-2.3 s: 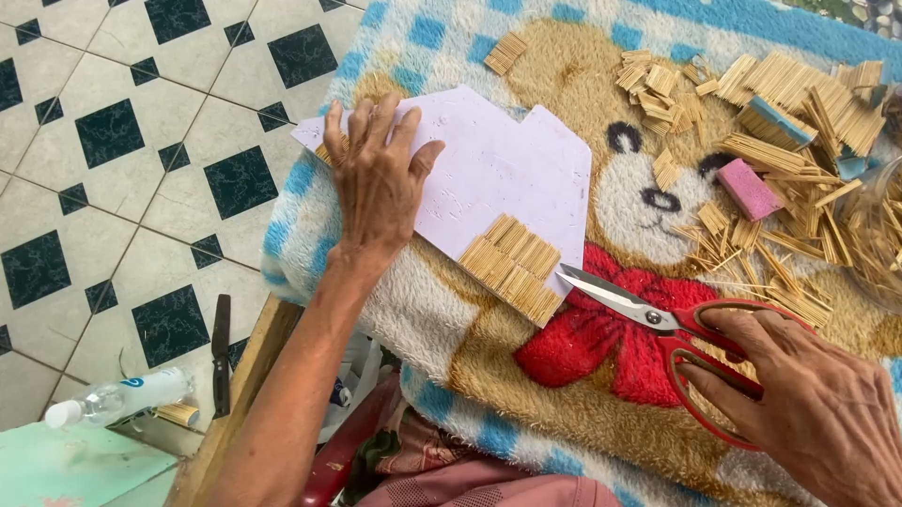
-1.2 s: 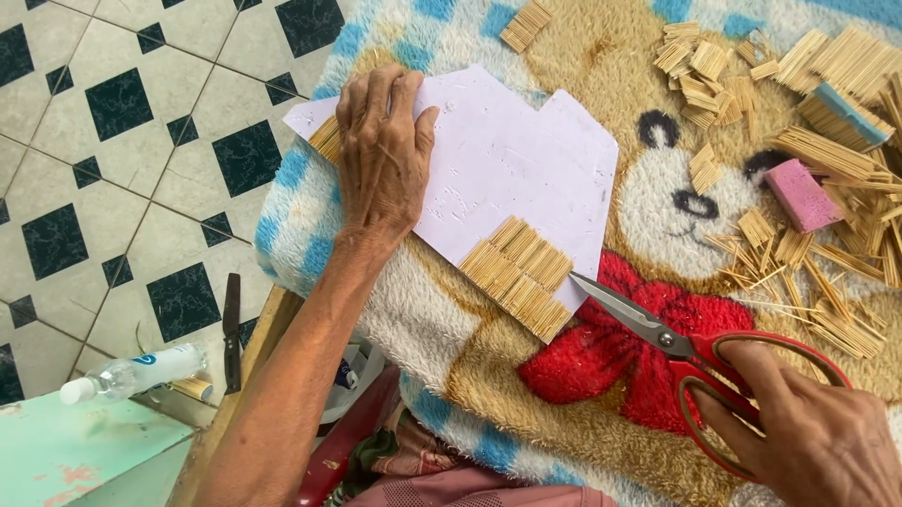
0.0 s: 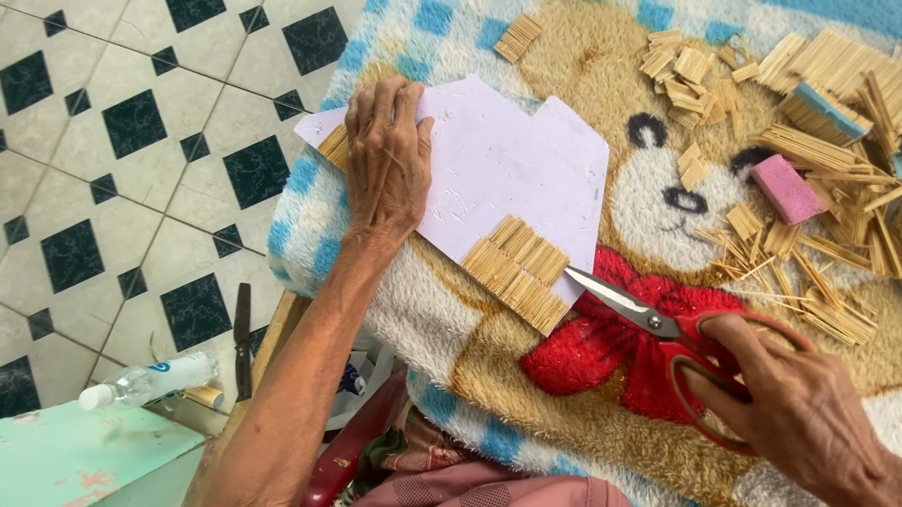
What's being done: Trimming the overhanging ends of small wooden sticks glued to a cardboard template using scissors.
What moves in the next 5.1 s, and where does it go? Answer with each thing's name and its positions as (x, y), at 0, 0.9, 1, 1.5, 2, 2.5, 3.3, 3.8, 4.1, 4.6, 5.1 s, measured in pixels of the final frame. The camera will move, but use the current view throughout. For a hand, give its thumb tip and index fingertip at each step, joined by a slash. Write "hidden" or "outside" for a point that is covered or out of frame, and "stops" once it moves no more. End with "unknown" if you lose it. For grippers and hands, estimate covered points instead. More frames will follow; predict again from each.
red-handled scissors: (674, 331) (670, 342) (678, 345) (661, 349) (654, 340) (660, 362) (674, 368) (660, 335) (661, 335) (678, 354) (641, 333)
right hand: (688, 381)/(704, 332) (684, 398)/(704, 341) (699, 399)/(718, 344) (673, 399)/(691, 346) (668, 390)/(693, 340) (678, 419)/(706, 359) (689, 418)/(719, 369) (674, 384)/(694, 342) (678, 385)/(697, 341) (695, 405)/(716, 354) (652, 381)/(676, 344)

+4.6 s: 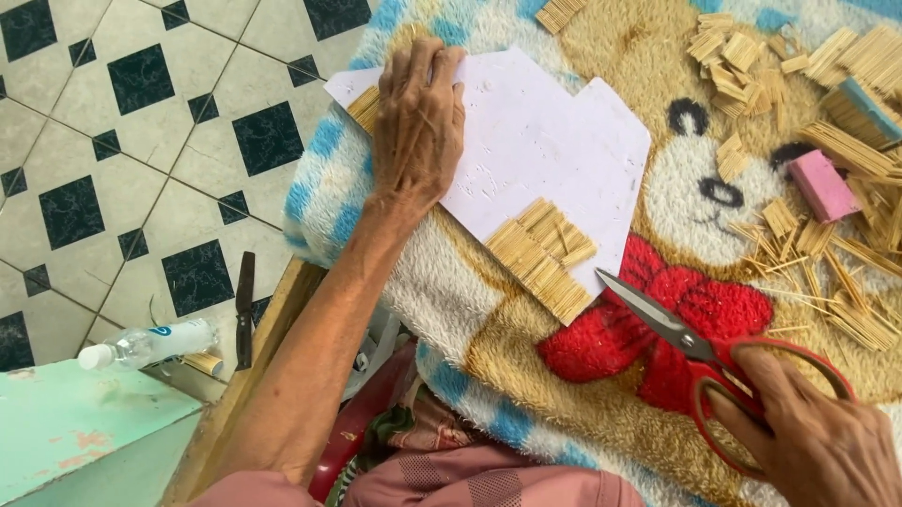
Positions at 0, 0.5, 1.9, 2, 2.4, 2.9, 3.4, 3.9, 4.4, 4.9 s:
red-handled scissors: (703, 351) (667, 327) (718, 357) (686, 376) (671, 347) (678, 342) (689, 356) (690, 350) (666, 348) (661, 356)
white cardboard template with glued sticks: (524, 166) (524, 170) (525, 181) (528, 183) (528, 181) (526, 182) (526, 179) (523, 179) (521, 179) (530, 184)
small strip of wooden sticks: (579, 255) (593, 266) (650, 254) stops
left hand: (458, 82)/(461, 53) (459, 85)/(462, 58) (473, 91)/(474, 62) (475, 91)/(477, 60) (476, 90)/(477, 63) (473, 91)/(474, 62) (472, 92)/(473, 63) (471, 90)/(469, 62) (469, 92)/(470, 62) (478, 87)/(482, 65)
right hand: (718, 403)/(745, 353) (676, 376)/(704, 340) (754, 400)/(725, 379) (695, 445)/(713, 384) (682, 386)/(715, 353) (687, 395)/(720, 349) (704, 420)/(720, 373) (702, 405)/(731, 356) (676, 401)/(703, 357) (670, 405)/(696, 370)

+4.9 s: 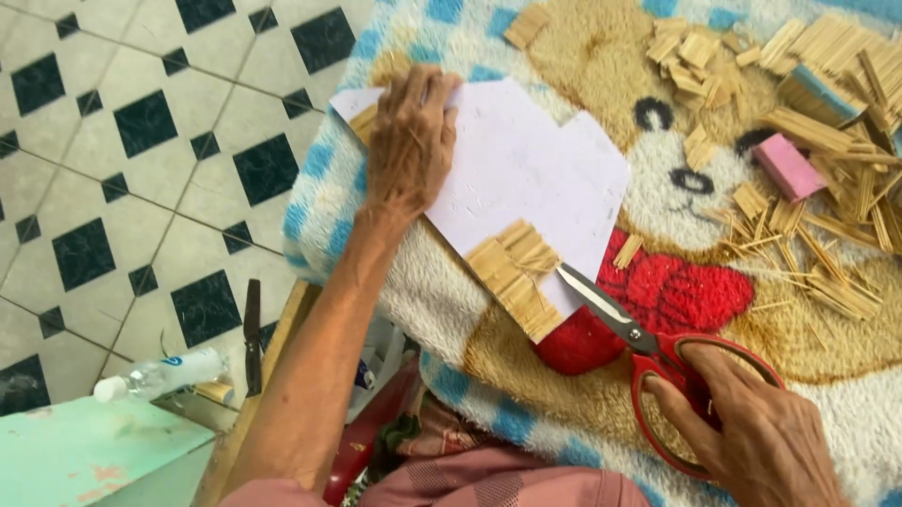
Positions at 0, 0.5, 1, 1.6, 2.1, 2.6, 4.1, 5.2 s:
red-handled scissors: (648, 345) (640, 330) (638, 332) (649, 335) (615, 320) (623, 320) (607, 308) (589, 290)
right hand: (660, 392)/(682, 356) (649, 377)/(668, 337) (635, 375)/(655, 355) (639, 372)/(659, 350) (603, 349)/(620, 334) (622, 355)/(645, 333) (618, 348)/(637, 324) (542, 250)/(536, 203)

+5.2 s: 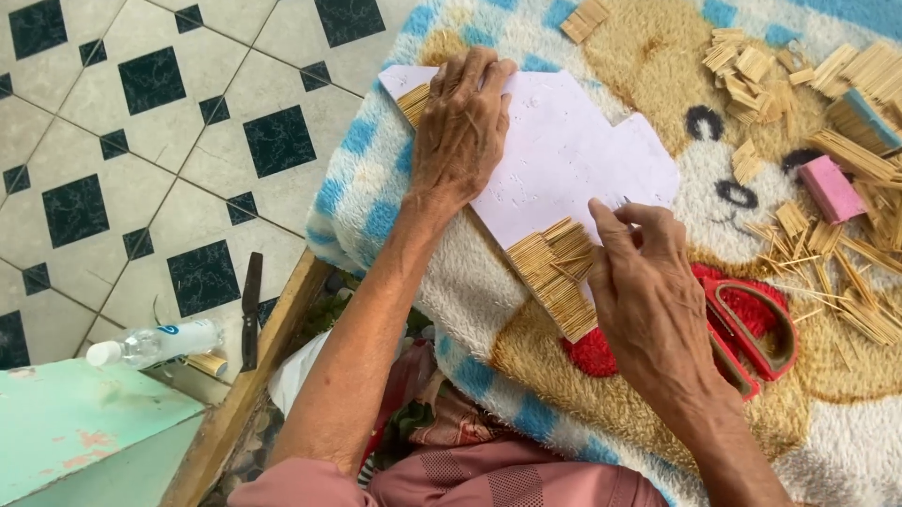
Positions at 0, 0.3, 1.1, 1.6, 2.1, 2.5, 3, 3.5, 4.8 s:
wide panel of wooden sticks: (571, 246) (567, 246) (563, 250) (567, 253) (563, 255) (560, 255) (566, 251) (644, 221) (887, 138)
left hand: (504, 96)/(507, 70) (500, 96)/(502, 67) (498, 92)/(497, 64) (499, 94)/(498, 64) (497, 94)/(497, 64) (498, 92)/(497, 63) (499, 93)/(500, 66) (498, 94)/(502, 69) (510, 91)/(523, 56)
right hand: (597, 253)/(595, 205) (585, 246)/(578, 213) (559, 234)/(573, 219) (568, 242)/(572, 232) (563, 246)/(563, 233) (564, 245)/(562, 241) (572, 241)/(573, 234) (653, 205)/(661, 197) (889, 124)/(898, 108)

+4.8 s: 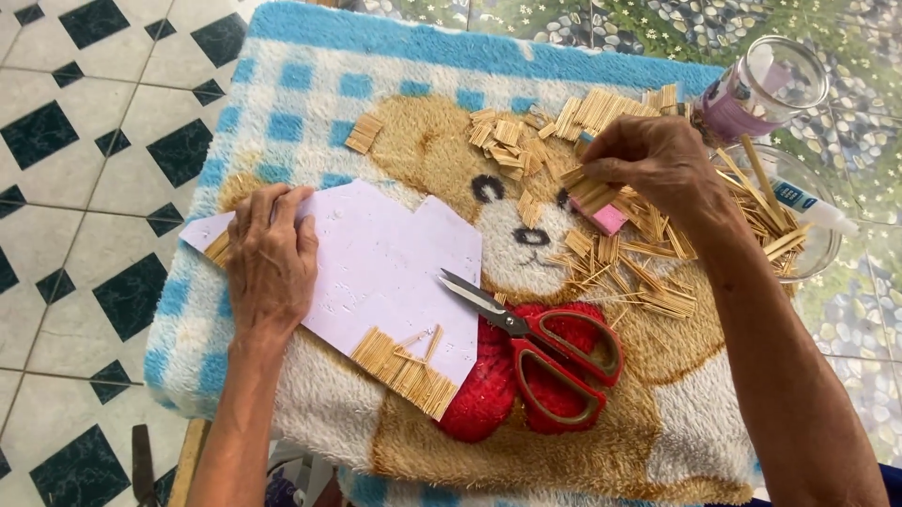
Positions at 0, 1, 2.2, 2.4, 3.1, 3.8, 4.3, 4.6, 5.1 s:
wide panel of wooden sticks: (589, 186) hidden (548, 189) stops
few loose wooden sticks: (420, 341) (420, 341) (404, 355) (411, 350) (421, 344) (421, 350) (428, 353) (438, 342) (431, 355)
right hand: (593, 172)/(593, 160) (512, 230)/(501, 227) (403, 359)/(413, 359) (412, 337)/(419, 334) (442, 359)/(423, 336) (436, 348)/(420, 339) (444, 352)/(447, 337) (457, 346)/(468, 340) (459, 356)/(451, 349)

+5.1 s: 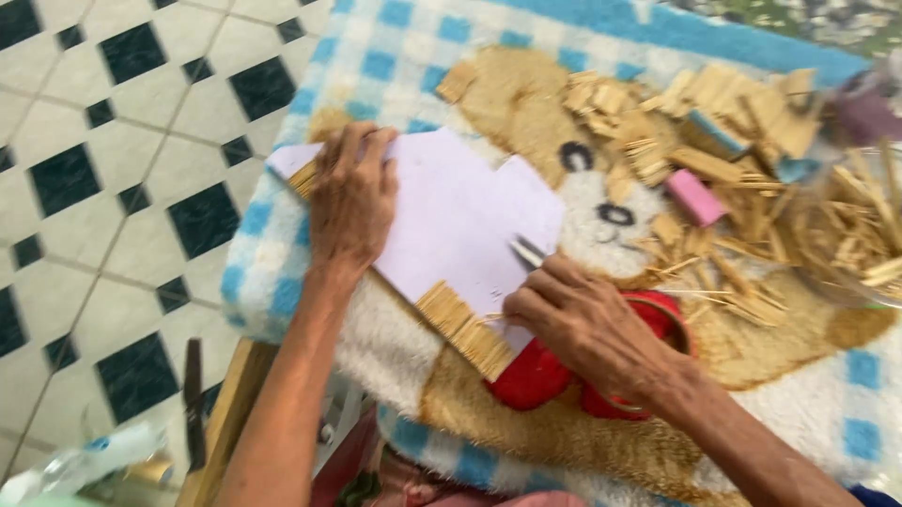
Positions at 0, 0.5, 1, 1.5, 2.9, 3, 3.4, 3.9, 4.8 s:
red-handled scissors: (606, 321) (606, 321) (606, 321) (606, 321) (606, 321) (606, 321) (606, 321) (617, 303) (618, 392)
white cardboard template with glued sticks: (441, 234) (420, 233) (448, 233) (453, 238) (451, 233) stops
few loose wooden sticks: (496, 317) (551, 292) (606, 267) (662, 242) hidden hidden hidden hidden hidden
left hand: (390, 162)/(394, 133) (368, 173)/(371, 135) (396, 168)/(405, 129) (398, 168)/(407, 134) (395, 160)/(393, 134) (397, 159)/(396, 134) (398, 159)/(401, 134) stops
right hand: (526, 323)/(518, 315) (527, 327)/(521, 310) (609, 253)/(625, 272) (680, 234)/(674, 230) (598, 270)/(594, 274) (648, 255)/(645, 256) (649, 338)/(646, 313) (645, 356)/(649, 300) (644, 448)/(648, 390)

